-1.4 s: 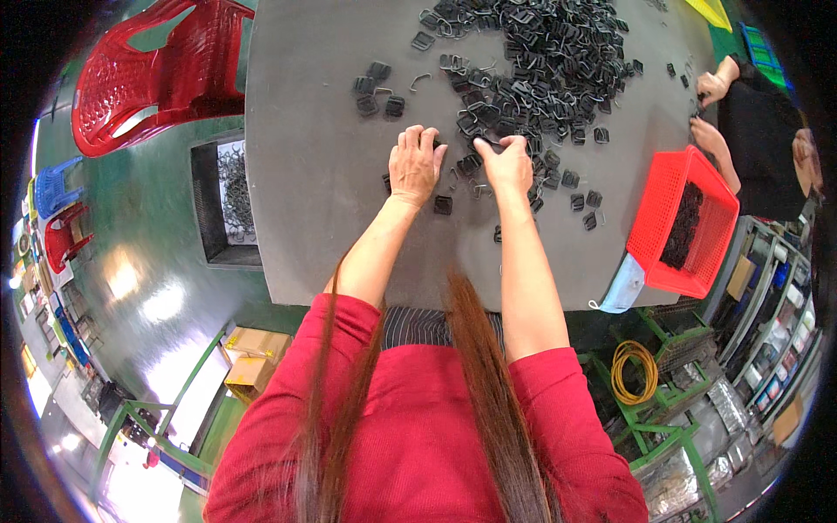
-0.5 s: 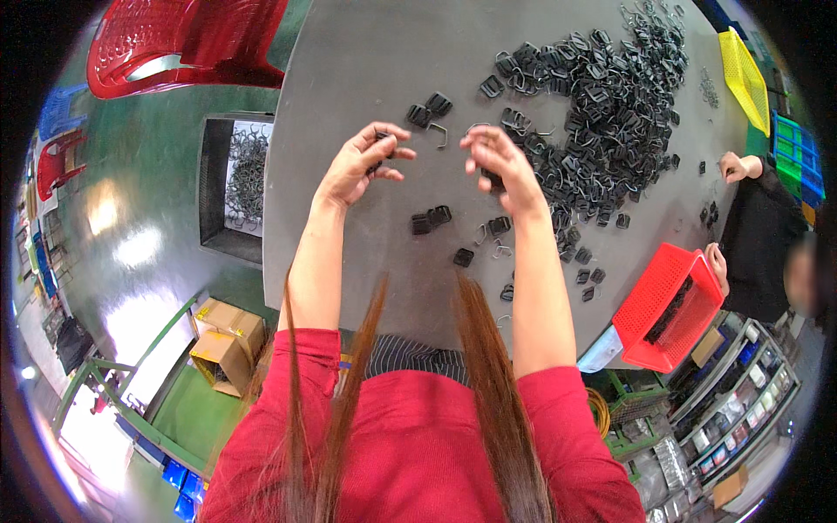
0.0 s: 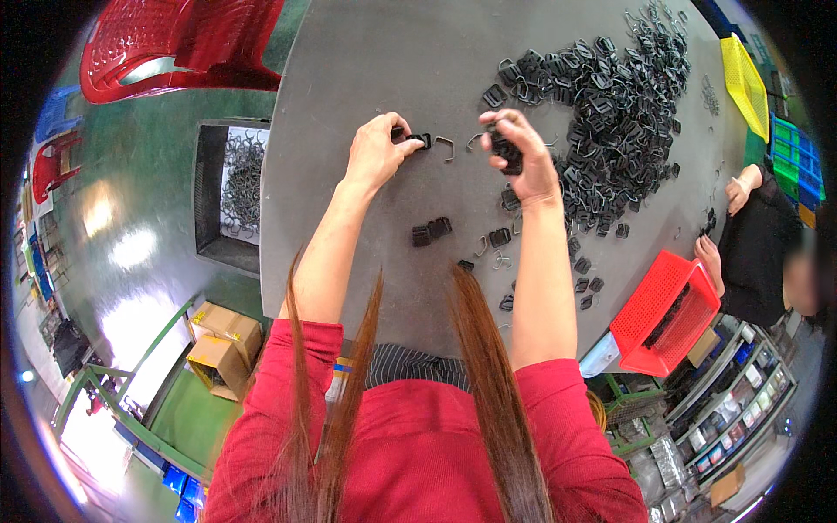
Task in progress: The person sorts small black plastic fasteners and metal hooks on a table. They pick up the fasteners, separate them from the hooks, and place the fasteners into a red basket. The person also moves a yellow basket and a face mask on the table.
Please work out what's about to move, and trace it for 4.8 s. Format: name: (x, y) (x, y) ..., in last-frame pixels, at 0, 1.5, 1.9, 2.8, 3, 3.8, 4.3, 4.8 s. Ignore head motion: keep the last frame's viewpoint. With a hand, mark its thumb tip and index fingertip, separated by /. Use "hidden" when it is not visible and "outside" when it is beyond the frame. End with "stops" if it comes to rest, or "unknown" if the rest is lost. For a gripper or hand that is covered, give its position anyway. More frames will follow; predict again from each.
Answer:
black plastic fastener: (421, 235) (421, 235) (421, 235) (421, 235) (421, 235) (421, 235) (430, 217) (439, 200)
handful of black plastic fasteners: (506, 153) (568, 271) (589, 286) (581, 297) (591, 304) hidden hidden hidden
left hand: (418, 142)/(403, 132) (512, 197)/(494, 177) (550, 221)/(537, 217) (565, 281)/(563, 273) (580, 272)/(575, 260) (484, 270)/(489, 278) (449, 227)/(433, 202) (439, 204)/(440, 194)
right hand: (503, 118)/(502, 120) (567, 238)/(562, 237) (600, 291)/(596, 291) (576, 299)/(580, 294) (598, 292)/(595, 288) (571, 270)/(568, 270) (494, 252)/(497, 242) (483, 250)/(488, 237)

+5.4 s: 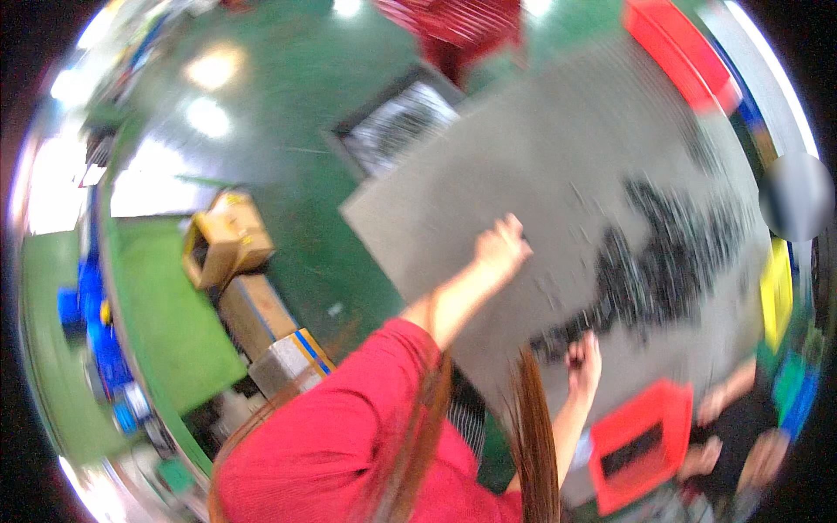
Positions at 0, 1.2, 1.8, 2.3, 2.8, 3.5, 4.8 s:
left hand: (526, 251)/(509, 222) (552, 305)/(552, 280) (577, 296)/(574, 281) (582, 294)/(569, 292) (611, 337)/(602, 337) (596, 300)/(591, 280) (579, 322)/(586, 300)
right hand: (591, 335)/(588, 343) (608, 352)/(605, 349) (601, 316)/(613, 320) (563, 353)/(582, 345) (558, 376)/(564, 371) (620, 359)/(625, 357) (620, 370)/(621, 365)

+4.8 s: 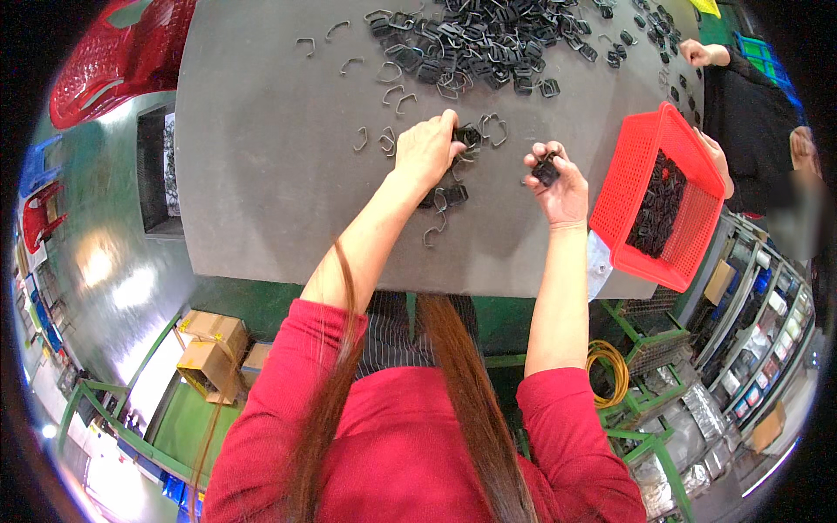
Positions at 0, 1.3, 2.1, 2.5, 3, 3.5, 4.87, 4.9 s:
handful of black plastic fasteners: hidden hidden (447, 115) (539, 179) (523, 187) (506, 196) hidden hidden
left hand: (462, 141)/(447, 114) (408, 149)/(392, 144) (426, 174)/(410, 166) (436, 159)/(430, 147) (385, 142)/(355, 126) (407, 198)/(407, 193) (610, 190)/(619, 165) (589, 176)/(598, 150)
right hand: (557, 151)/(553, 145) (431, 121)/(438, 111) (460, 118)/(461, 113) (534, 153)/(528, 151) (443, 166)/(455, 135) (486, 185)/(482, 176) (644, 225)/(659, 216) (646, 227)/(661, 217)

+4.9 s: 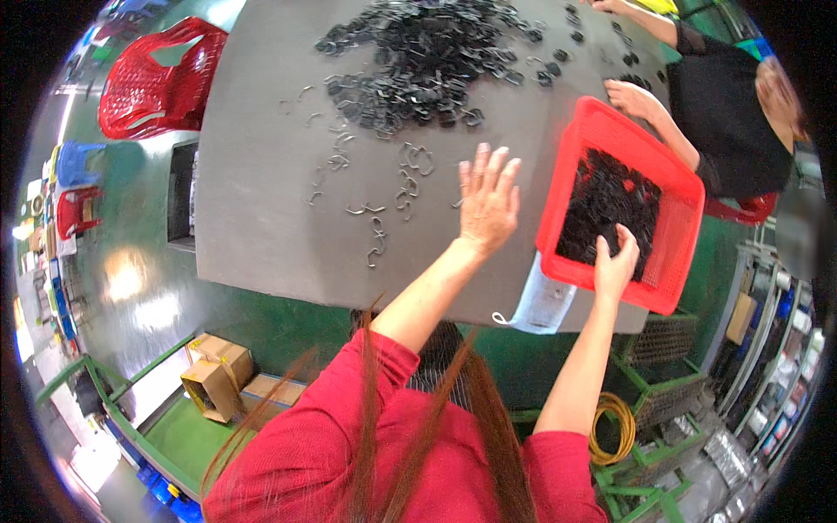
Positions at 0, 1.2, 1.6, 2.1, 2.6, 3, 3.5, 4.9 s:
bunch of metal hooks: (388, 190) (265, 172) (258, 154) (204, 202) hidden hidden hidden hidden
bunch of black fasteners and hooks: hidden hidden hidden (362, 103) (362, 103) (362, 103) (428, 120) (407, 199)
left hand: (515, 191)/(516, 162) (331, 209)/(329, 179) (325, 122)/(323, 94) (203, 173)/(194, 159) (247, 198)/(243, 174) (267, 120)/(259, 95) (422, 118)/(415, 98) (414, 102)/(398, 96)
right hand: (603, 240)/(620, 227) (310, 130)/(316, 111) (349, 96)/(366, 93) (345, 132)/(358, 131) (331, 137)/(341, 132) (456, 131)/(459, 128) (432, 117)/(435, 114) (417, 112)/(438, 107)

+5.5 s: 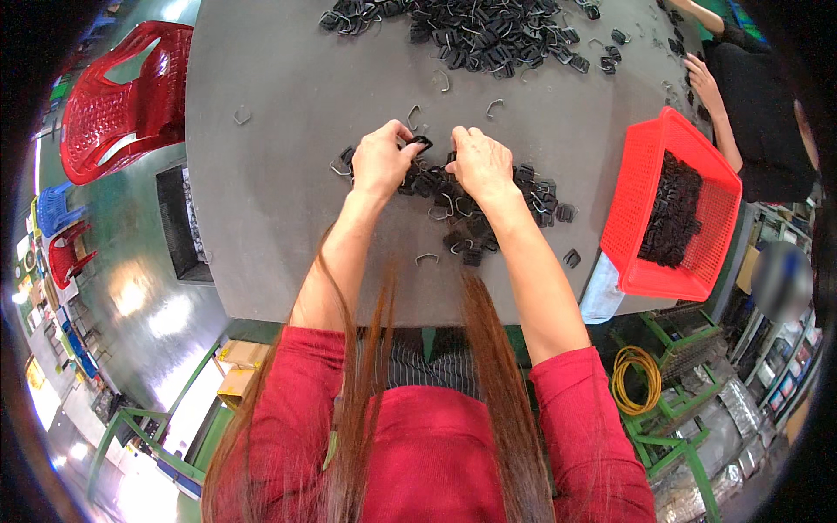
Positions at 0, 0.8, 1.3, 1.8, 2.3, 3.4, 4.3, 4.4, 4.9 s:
handful of black plastic fasteners: (417, 144) (359, 158) (394, 155) (287, 178) (364, 162) hidden hidden hidden hidden
handful of black plastic fasteners: hidden (452, 157) (469, 177) (394, 129) (463, 134) hidden hidden hidden hidden
left hand: (422, 146)/(403, 139) (360, 160)/(353, 163) (406, 159)/(381, 152) (283, 143)/(297, 150) (364, 160)/(354, 163) (651, 192)/(642, 182) (507, 103)/(504, 100) (495, 92)/(498, 98) (461, 91)/(465, 89)
right hand: (447, 164)/(463, 150) (449, 164)/(460, 174) (457, 142)/(457, 163) (392, 133)/(401, 109) (466, 133)/(471, 137) (611, 234)/(604, 231) (549, 181)/(558, 168) (552, 175)/(555, 162) (506, 126)/(520, 121)

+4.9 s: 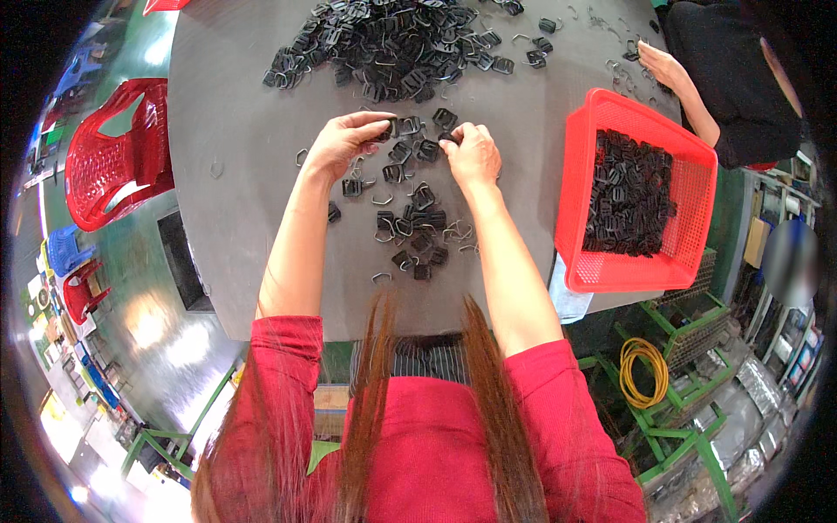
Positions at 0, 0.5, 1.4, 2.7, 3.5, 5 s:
handful of black plastic fasteners: hidden hidden hidden (433, 223) (331, 196) (297, 241)
left hand: (385, 124)/(392, 119) (375, 129)/(377, 129) (405, 133)/(394, 122) (449, 244)/(437, 236) (328, 200)/(323, 204) (293, 220)/(299, 222)
right hand: (444, 143)/(458, 135) (444, 130)/(456, 120) (492, 162)/(502, 159) (439, 151)/(444, 146) (377, 175)/(383, 166) (345, 210)/(366, 187)

